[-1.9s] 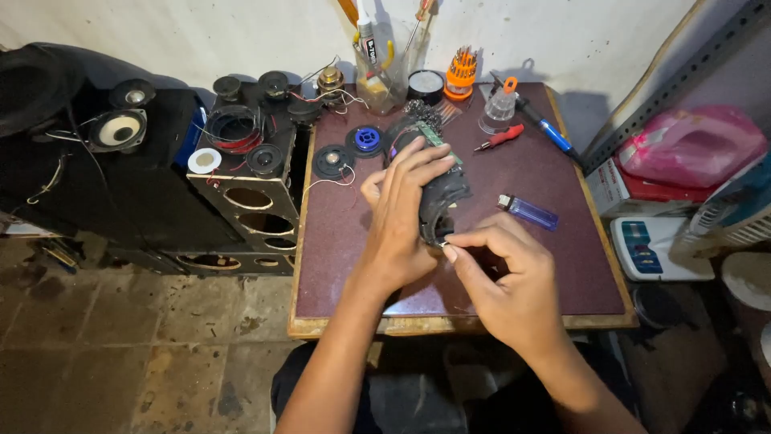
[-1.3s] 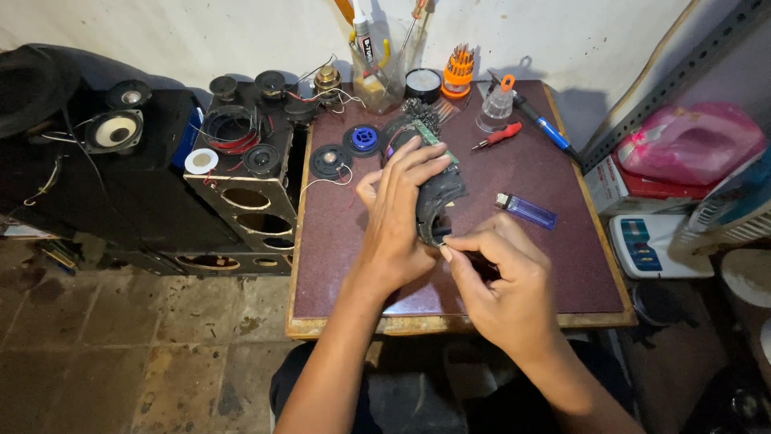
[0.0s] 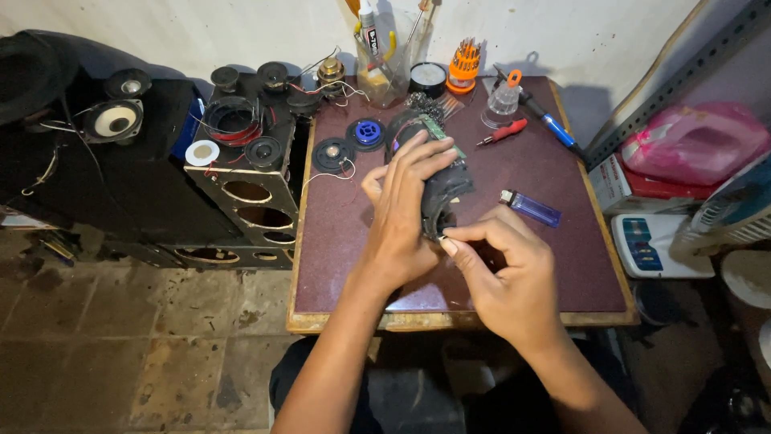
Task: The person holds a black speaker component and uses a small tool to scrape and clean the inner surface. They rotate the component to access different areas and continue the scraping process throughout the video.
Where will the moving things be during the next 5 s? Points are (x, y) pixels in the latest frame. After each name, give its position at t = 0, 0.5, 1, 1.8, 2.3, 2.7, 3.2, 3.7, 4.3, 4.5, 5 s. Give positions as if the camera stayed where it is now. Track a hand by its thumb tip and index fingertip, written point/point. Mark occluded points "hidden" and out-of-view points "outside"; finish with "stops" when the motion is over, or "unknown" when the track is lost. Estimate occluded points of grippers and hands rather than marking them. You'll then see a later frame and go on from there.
black plastic speaker housing: (443, 189) (446, 191) (443, 199) (442, 167) (464, 153) (461, 164) (458, 161) (464, 165) (451, 156) stops
small metal scraping blade: (441, 237) (444, 238) (478, 199) (462, 127) (484, 119) (484, 127) (475, 132) (485, 137) (463, 161) stops
left hand: (461, 217)/(455, 154) (486, 231)/(456, 158) (455, 222)/(460, 153) (469, 201)/(465, 108) (487, 168)/(482, 101) (481, 181)/(480, 111) (472, 171)/(479, 113) (482, 175)/(490, 114) (470, 178)/(476, 110) (466, 179)/(477, 111) (465, 166)/(481, 108)
right hand: (446, 237)/(446, 231) (449, 239)/(451, 239) (486, 204)/(485, 197) (476, 134)/(465, 137) (497, 126)/(492, 132) (494, 134)/(494, 142) (488, 137)/(479, 144) (498, 143)/(490, 144) (476, 166)/(470, 163) stops

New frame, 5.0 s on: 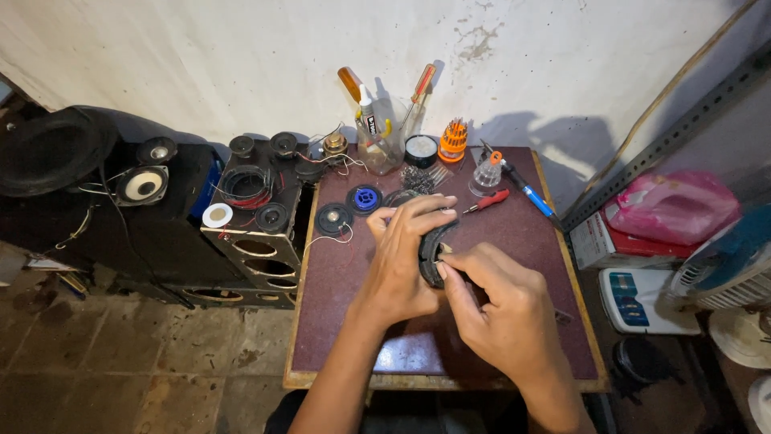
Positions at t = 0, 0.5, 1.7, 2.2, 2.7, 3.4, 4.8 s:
left hand: (442, 258)/(452, 217) (441, 264)/(454, 218) (453, 265)/(462, 219) (456, 260)/(463, 221) (461, 265)/(464, 220) stops
right hand: (446, 268)/(443, 266) (448, 267)/(447, 267) (450, 264)/(446, 273) (450, 265)/(449, 278) (453, 267)/(457, 281) (455, 267)/(459, 278) (453, 267)/(451, 273)

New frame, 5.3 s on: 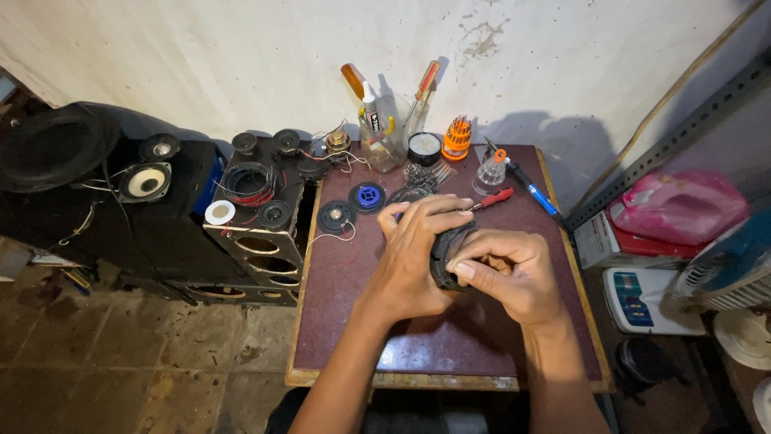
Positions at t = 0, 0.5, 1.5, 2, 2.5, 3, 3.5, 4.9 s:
small metal scraping blade: (454, 269) (459, 278) (456, 280) (479, 267) (465, 259) (447, 263) (487, 258) (435, 257)
left hand: (471, 268)/(470, 218) (470, 273)/(471, 218) (475, 276)/(459, 212) (445, 258)/(446, 209) (452, 260)/(447, 212) stops
right hand: (457, 265)/(455, 271) (459, 276)/(457, 280) (460, 280)/(455, 280) (478, 265)/(476, 267) (474, 267)/(456, 242) (457, 262)/(443, 256) (480, 235)/(479, 237) (446, 259)/(445, 253)

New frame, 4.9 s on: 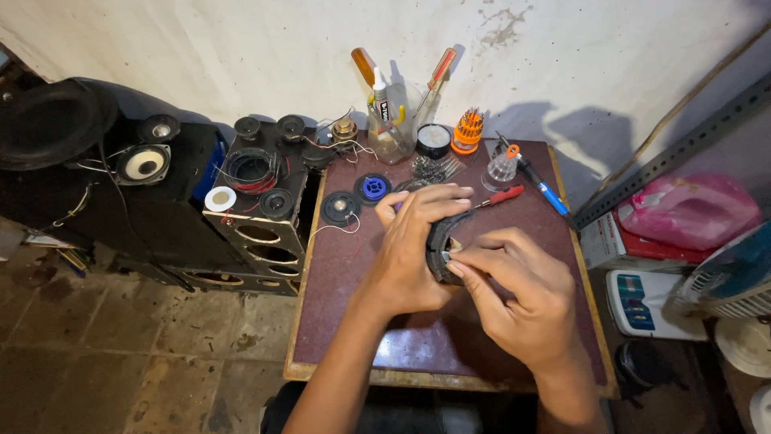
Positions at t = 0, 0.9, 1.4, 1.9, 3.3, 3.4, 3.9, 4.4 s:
small metal scraping blade: (446, 257) (445, 256) (447, 255) (448, 252) (443, 243) stops
left hand: (466, 259)/(466, 208) (455, 251)/(462, 208) (455, 251)/(464, 210) (460, 250)/(463, 209) (454, 243)/(456, 199) (461, 245)/(455, 202) (461, 251)/(456, 203) (454, 245)/(457, 203)

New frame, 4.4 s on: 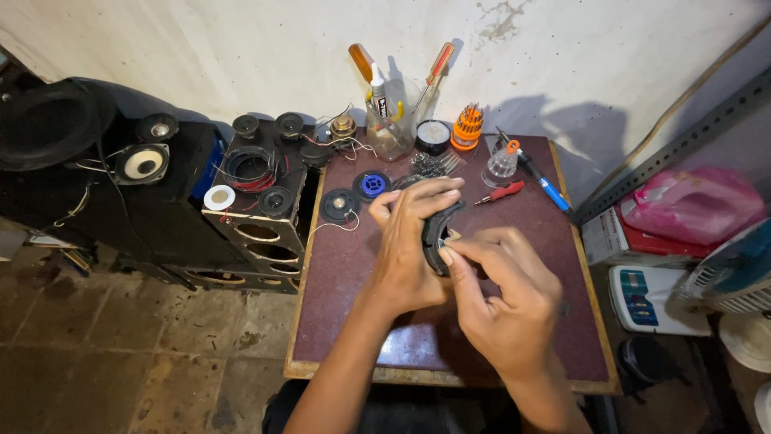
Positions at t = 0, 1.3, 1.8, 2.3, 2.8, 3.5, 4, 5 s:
small metal scraping blade: (442, 244) (455, 228) (433, 246) (440, 252) (441, 244) (442, 236) (456, 221) (438, 249)
right hand: (456, 248)/(451, 243) (463, 233)/(466, 226) (446, 252)/(443, 243) (451, 259)/(447, 250) (453, 250)/(449, 241) (455, 240)/(450, 236) (463, 227)/(466, 225) (451, 257)/(445, 248)

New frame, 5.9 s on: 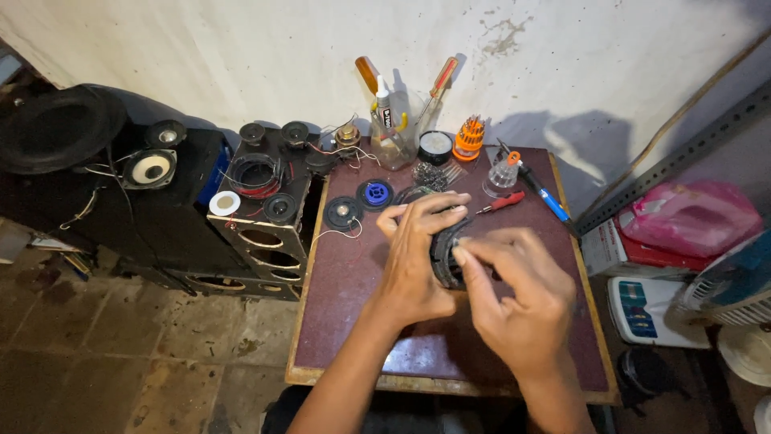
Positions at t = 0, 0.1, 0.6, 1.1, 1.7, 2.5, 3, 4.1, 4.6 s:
black plastic speaker housing: (443, 251) (443, 251) (444, 253) (443, 251) (437, 248) (435, 237) (436, 248) (407, 241) (414, 245)
small metal scraping blade: (457, 242) (456, 241) (458, 246) (456, 242) (449, 250) (433, 256) (468, 241) (453, 234) hidden
left hand: (472, 265)/(461, 214) (470, 264)/(461, 215) (469, 263)/(462, 217) (474, 265)/(461, 214) (464, 257)/(451, 209) (444, 243)/(451, 209) (460, 256)/(444, 205) (441, 257)/(410, 202) (442, 260)/(418, 204)
right hand: (466, 249)/(465, 243) (467, 247)/(465, 242) (468, 251)/(465, 244) (468, 246)/(465, 243) (458, 257)/(454, 250) (435, 259)/(438, 259) (480, 240)/(469, 247) (451, 245)/(449, 221) (425, 197)/(426, 164)

